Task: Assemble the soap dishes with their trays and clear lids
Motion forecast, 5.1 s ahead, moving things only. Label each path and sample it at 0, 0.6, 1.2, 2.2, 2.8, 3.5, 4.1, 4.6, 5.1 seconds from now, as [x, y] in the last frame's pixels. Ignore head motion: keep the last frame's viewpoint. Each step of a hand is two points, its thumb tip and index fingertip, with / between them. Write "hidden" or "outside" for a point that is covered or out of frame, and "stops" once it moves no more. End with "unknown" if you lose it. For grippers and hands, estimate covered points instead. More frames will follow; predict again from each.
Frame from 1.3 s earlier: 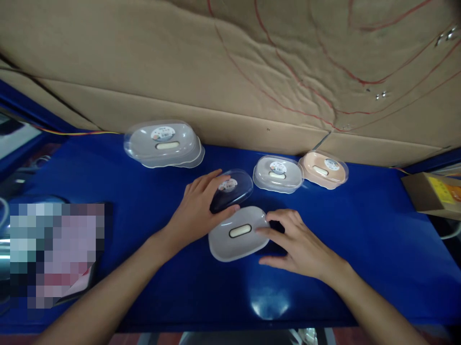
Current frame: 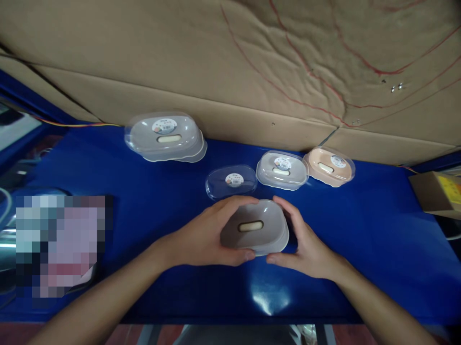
grey slotted soap tray: [254, 228] [241, 209] [231, 195] [227, 188] stops
clear lid with sticker: [282, 167] [282, 167] [282, 167] [293, 203] [290, 196] [274, 166] stops
grey slotted soap tray: [282, 172] [282, 172] [282, 172] [290, 209] [285, 271] [285, 262] [278, 247] [285, 203] [274, 197]
cream soap dish base: [256, 234] [266, 237] [243, 242] [236, 231] [201, 232] stops
cream soap dish base: hidden hidden hidden hidden hidden hidden [264, 260] [270, 256] [270, 251]
left hand: [253, 258]/[257, 203] [242, 227]/[245, 203] [228, 211]/[237, 201] [251, 230]/[261, 207] [265, 283]/[276, 250] [266, 287]/[269, 257] [260, 264]/[272, 222] [261, 283]/[261, 269] [258, 278]/[257, 250]
right hand: [266, 259]/[277, 199] [284, 257]/[278, 204] [268, 263]/[260, 258] [292, 227]/[292, 193] [298, 214]/[293, 197] [283, 261]/[272, 222] [282, 280]/[270, 223] [287, 224]/[283, 200] [311, 199]/[308, 193]

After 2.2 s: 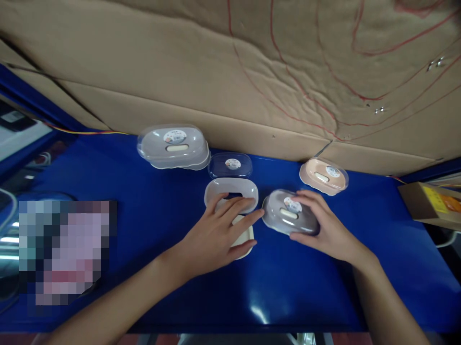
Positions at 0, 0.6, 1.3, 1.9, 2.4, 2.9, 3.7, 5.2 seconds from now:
peach slotted soap tray: [323, 176] [323, 176] [323, 176] [323, 176] [323, 176] [323, 176] [322, 182] [276, 243]
clear lid with sticker: [326, 173] [326, 173] [326, 173] [326, 173] [326, 173] [326, 173] [334, 180] [320, 175]
clear lid with sticker: [292, 210] [289, 203] [274, 174] stops
grey slotted soap tray: [290, 216] [286, 274] [286, 266] [279, 251] [285, 210] [273, 204] stops
cream soap dish base: [238, 237] [204, 238] stops
cream soap dish base: hidden hidden hidden [265, 266] [271, 263] [271, 257] [272, 253] hidden
left hand: [253, 235]/[263, 213] [267, 288]/[277, 255] [268, 293]/[270, 263] [261, 269]/[273, 228] [262, 289]/[262, 275] [260, 283]/[259, 256] [267, 266]/[272, 235] [268, 293]/[258, 209]
right hand: [291, 234]/[291, 201] [297, 221]/[292, 204] [284, 266]/[273, 228] [283, 285]/[271, 228] [286, 230]/[282, 208] [309, 206]/[306, 200] [325, 194]/[341, 174] [287, 312]/[275, 222]

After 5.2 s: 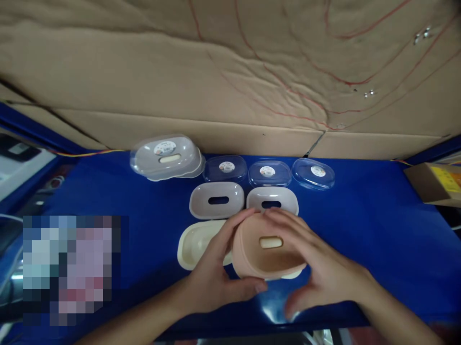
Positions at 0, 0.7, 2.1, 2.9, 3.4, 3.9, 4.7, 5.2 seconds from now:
peach slotted soap tray: [269, 245] [301, 244] [317, 194] stops
grey slotted soap tray: [217, 200] [217, 200] [217, 200] [217, 200] [217, 200] [217, 200] [214, 203] [216, 221]
cream soap dish base: hidden hidden [273, 251] [269, 248] [266, 248] [273, 242] [279, 236] [279, 236]
cream soap dish base: hidden [271, 277] [337, 248] [324, 239] [320, 236] [332, 235] stops
left hand: [266, 296]/[251, 211] [270, 319]/[257, 221] [271, 293]/[278, 263] [267, 271]/[270, 258] [224, 222]/[226, 188] [224, 231]/[227, 187] [217, 218]/[219, 183] [213, 242]/[221, 201]
right hand: [287, 313]/[269, 223] [322, 282]/[297, 218] [342, 273]/[324, 232] [318, 255]/[305, 230] [304, 234]/[300, 229] [279, 266]/[272, 260] [243, 298]/[228, 274] [250, 289]/[240, 272]

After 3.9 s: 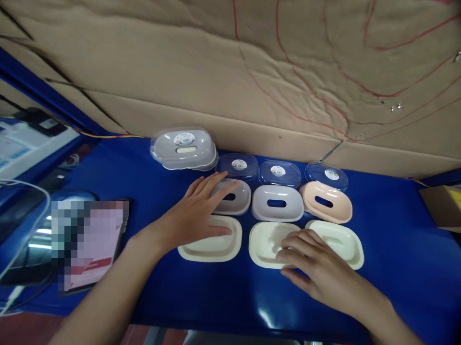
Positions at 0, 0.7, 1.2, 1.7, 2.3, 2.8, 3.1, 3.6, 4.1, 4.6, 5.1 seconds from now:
grey slotted soap tray: [229, 196] [224, 199] [226, 216] [223, 228] [225, 229] [229, 228] [232, 224] [233, 223] [236, 215] [238, 218] [238, 222]
cream soap dish base: [277, 245] [287, 241] stops
left hand: [230, 228]/[238, 185] [225, 214]/[230, 180] [220, 237]/[232, 197] [215, 249]/[231, 210] [216, 249]/[240, 212] [219, 247]/[240, 215] [219, 249]/[241, 214] [220, 242]/[245, 211] [230, 238]/[246, 208] [233, 237]/[246, 210] [237, 239]/[247, 213]
right hand: [283, 270]/[276, 263] [243, 297]/[231, 271] [252, 289]/[244, 270] [261, 265]/[254, 257] [261, 262]/[254, 254] [263, 258]/[256, 252] [263, 259]/[255, 253] [267, 258]/[259, 256] [276, 254]/[268, 252] [273, 256]/[267, 252] [269, 254]/[264, 244]

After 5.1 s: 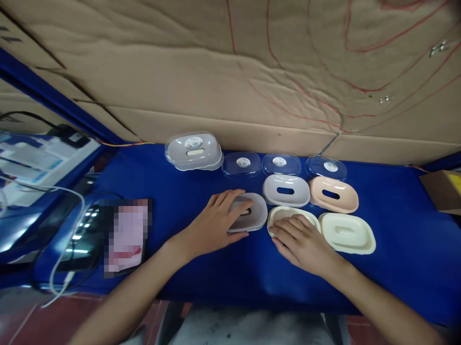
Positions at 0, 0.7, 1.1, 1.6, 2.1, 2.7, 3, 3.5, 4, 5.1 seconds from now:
clear lid with sticker: [241, 165] [241, 165] [241, 165] [241, 164] [262, 192] [260, 228] [258, 232] [255, 233] stops
grey slotted soap tray: [245, 213] [250, 223] [249, 225] [248, 230] [247, 225] [255, 231] [255, 234] [253, 235] stops
left hand: [245, 229]/[253, 205] [244, 242]/[258, 213] [248, 247]/[256, 216] [238, 249]/[252, 216] [233, 246]/[242, 213] [244, 256]/[245, 201] [246, 257]/[248, 203] [249, 264]/[254, 207] [251, 264]/[258, 211] [250, 255]/[254, 206]
right hand: [274, 240]/[269, 232] [276, 242]/[260, 237] [269, 246]/[259, 242] [242, 170]/[240, 158] [264, 215]/[264, 187] [269, 249]/[265, 222] [263, 253]/[258, 227] [261, 254]/[255, 227] [261, 254]/[255, 227] [260, 255]/[246, 234]

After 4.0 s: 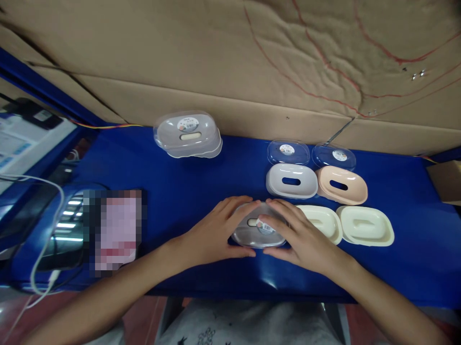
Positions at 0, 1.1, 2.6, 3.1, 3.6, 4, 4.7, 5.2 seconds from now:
clear lid with sticker: [259, 225] [259, 223] [243, 184] [244, 162] [246, 148] stops
grey slotted soap tray: [257, 228] [257, 227] [242, 189] [243, 167] [245, 152] stops
grey slotted soap tray: [292, 181] [292, 181] [292, 181] [292, 181] [292, 181] [292, 181] [292, 181] [286, 211]
cream soap dish base: [318, 224] [318, 224] [318, 224] [318, 224] [311, 225] [289, 223] [274, 234] [267, 230]
left hand: [257, 258]/[264, 203] [256, 249]/[259, 197] [248, 230]/[261, 210] [242, 217]/[242, 218] [253, 233]/[255, 228] [257, 260]/[269, 243] [253, 247]/[263, 225] [250, 240]/[253, 217]
right hand: [267, 247]/[260, 219] [265, 248]/[251, 227] [261, 210]/[250, 198] [245, 198]/[231, 179] [285, 219]/[295, 227] [294, 218]/[282, 205] [292, 203]/[296, 174] [296, 233]/[298, 198]

